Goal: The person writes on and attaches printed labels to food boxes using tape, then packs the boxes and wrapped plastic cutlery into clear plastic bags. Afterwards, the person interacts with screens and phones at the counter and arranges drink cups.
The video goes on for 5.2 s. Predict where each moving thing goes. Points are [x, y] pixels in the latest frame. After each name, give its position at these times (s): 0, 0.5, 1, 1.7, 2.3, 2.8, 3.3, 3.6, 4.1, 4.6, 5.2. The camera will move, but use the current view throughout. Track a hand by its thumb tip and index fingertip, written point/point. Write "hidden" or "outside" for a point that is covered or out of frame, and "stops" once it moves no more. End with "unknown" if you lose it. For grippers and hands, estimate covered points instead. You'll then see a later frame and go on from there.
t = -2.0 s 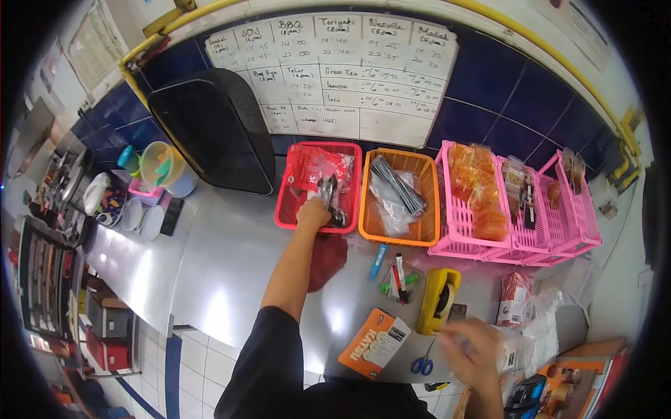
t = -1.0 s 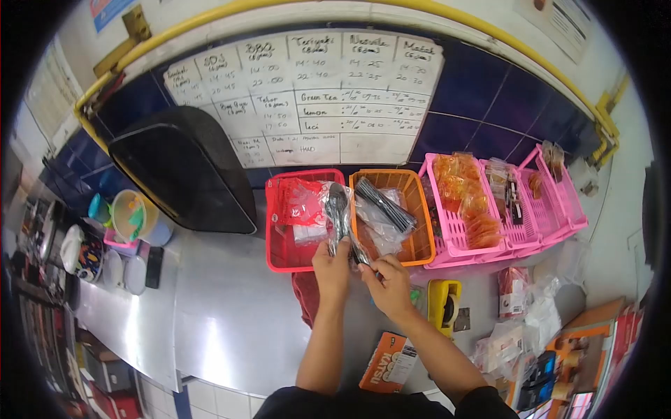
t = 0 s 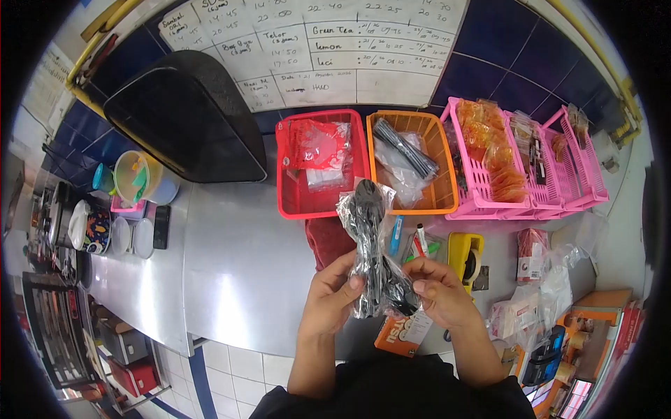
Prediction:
bundle of wrapped black plastic spoons: [369, 249] [358, 254] [357, 271] [351, 277] [324, 274] [302, 287] [305, 276] [330, 275] [390, 313] [463, 363] [491, 395]
left hand: [359, 278]/[367, 250] [360, 298]/[356, 256] [334, 307]/[343, 265] [323, 307]/[340, 270] [309, 312]/[322, 271] [301, 329]/[318, 298] [299, 316]/[318, 275] [330, 303]/[333, 274] [384, 329]/[390, 304] [443, 368]/[448, 345] [480, 392]/[480, 367]
right hand: [414, 283]/[400, 272] [382, 304]/[388, 281] [371, 308]/[381, 307] [367, 307]/[377, 319] [338, 347]/[344, 325] [326, 372]/[324, 351] [337, 347]/[342, 328] [357, 330]/[361, 307] [394, 303]/[414, 249] [485, 363]/[500, 331] [527, 385]/[532, 367]

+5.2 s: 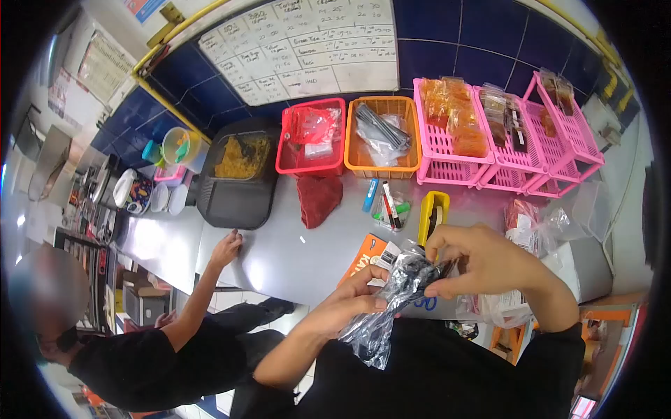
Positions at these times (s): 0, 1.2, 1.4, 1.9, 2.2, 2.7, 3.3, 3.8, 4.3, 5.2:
bundle of wrapped black plastic spoons: [390, 304] hidden hidden [314, 293] [333, 287] [344, 277] [349, 283] [385, 274] [372, 271] [369, 272]
single wrapped black plastic spoon: hidden hidden [433, 338] [485, 264] [500, 238] [422, 299] [423, 304] [466, 215] stops

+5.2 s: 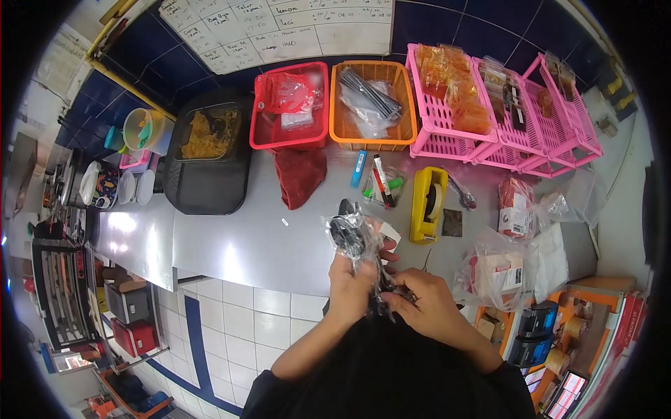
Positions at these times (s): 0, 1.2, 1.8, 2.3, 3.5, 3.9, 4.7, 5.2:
bundle of wrapped black plastic spoons: [362, 255] [307, 99] stops
single wrapped black plastic spoon: [396, 292] [441, 264] [536, 279] hidden hidden hidden hidden hidden
red and cream food box in a clear plastic bag: [497, 275] [497, 275] [515, 282] [508, 275] [522, 266] [500, 270] [472, 271] [474, 265]
left hand: [371, 255]/[373, 232] [406, 194]/[414, 194] [535, 285]/[534, 281] [513, 295]/[516, 287] [520, 291]/[530, 285] [510, 278]/[509, 256] [499, 266]/[491, 252] [508, 280]/[505, 252]
right hand: [387, 296]/[395, 286] [426, 305]/[428, 304] [551, 268]/[554, 267] [572, 280]/[572, 279] [560, 296]/[571, 272] [511, 293]/[518, 275] [470, 304]/[504, 269] [489, 260]/[497, 247]

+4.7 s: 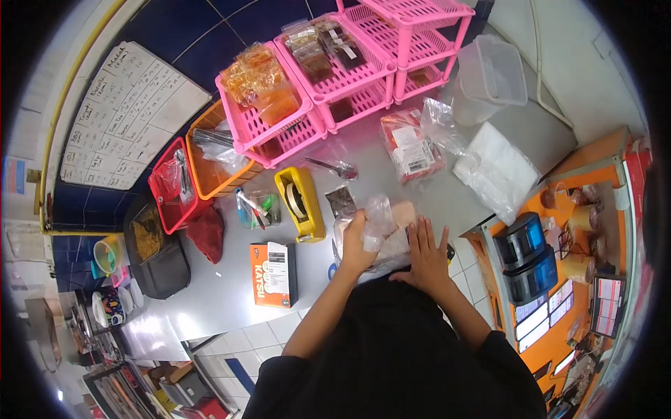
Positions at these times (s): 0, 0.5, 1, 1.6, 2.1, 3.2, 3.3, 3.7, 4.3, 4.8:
red and cream food box in a clear plastic bag: [386, 239] [367, 240] [356, 277] [382, 251] [392, 241] [398, 235] [397, 235] [392, 231] [396, 230] [399, 242]
left hand: [392, 229]/[376, 217] [405, 241]/[381, 214] [372, 295]/[339, 241] [252, 236]/[247, 232] [233, 243]/[232, 245] [396, 249]/[397, 250] [395, 250]/[397, 251] [393, 255]/[395, 253] [398, 256]/[394, 249] [383, 247]/[380, 246]
right hand: [390, 278]/[412, 223] [378, 227]/[389, 205] [400, 217]/[367, 202] [393, 244]/[394, 234] [400, 240]/[407, 234] [406, 245]/[402, 245] [406, 245]/[400, 245] [401, 247]/[399, 244] [403, 246]/[397, 244] [415, 258]/[409, 250]

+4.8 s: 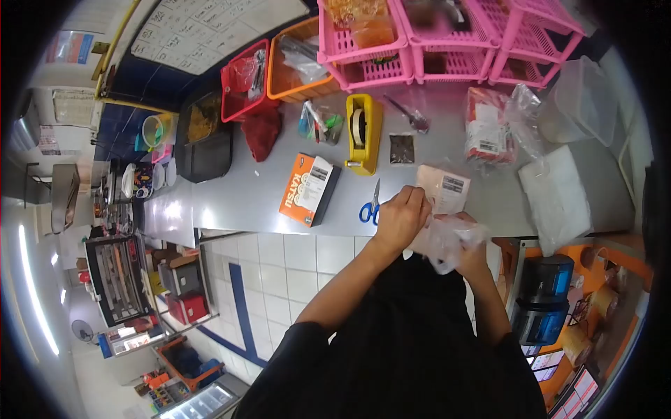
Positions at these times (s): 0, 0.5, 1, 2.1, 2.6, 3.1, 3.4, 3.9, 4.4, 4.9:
red and cream food box in a clear plastic bag: [442, 204] [468, 317] outside hidden hidden hidden hidden hidden hidden hidden
left hand: [425, 203]/[422, 200] [458, 294]/[460, 295] [442, 369]/[454, 366] [498, 388]/[498, 386] [490, 381]/[489, 379] [496, 384]/[495, 382] [495, 385]/[494, 383] [498, 387]/[498, 381] [486, 402]/[495, 393] [497, 401]/[504, 389]
right hand: [449, 231]/[447, 221] [472, 312]/[471, 305] outside [546, 390]/[565, 391] [558, 382]/[576, 387] [557, 383]/[575, 388] [538, 387]/[559, 387] [501, 400]/[510, 385] [493, 397]/[519, 387] outside/[531, 417]

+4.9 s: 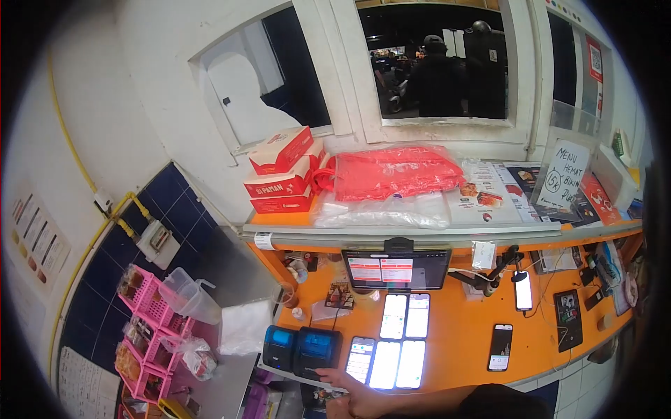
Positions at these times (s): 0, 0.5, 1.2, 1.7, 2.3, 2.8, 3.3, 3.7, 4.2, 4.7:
empty clear plastic bag: hidden hidden hidden hidden hidden hidden [235, 329] [247, 326] [228, 333] [180, 418]
left hand: [358, 396]/[354, 389] [343, 391]/[341, 385] [352, 393]/[352, 388] outside outside outside outside outside outside outside
right hand: [332, 405]/[318, 370] [354, 418]/[339, 395] outside outside [206, 410]/[202, 403] [242, 334]/[243, 334] [236, 338]/[240, 334] [249, 332]/[251, 330] [219, 312]/[226, 314] [179, 417]/[179, 413]

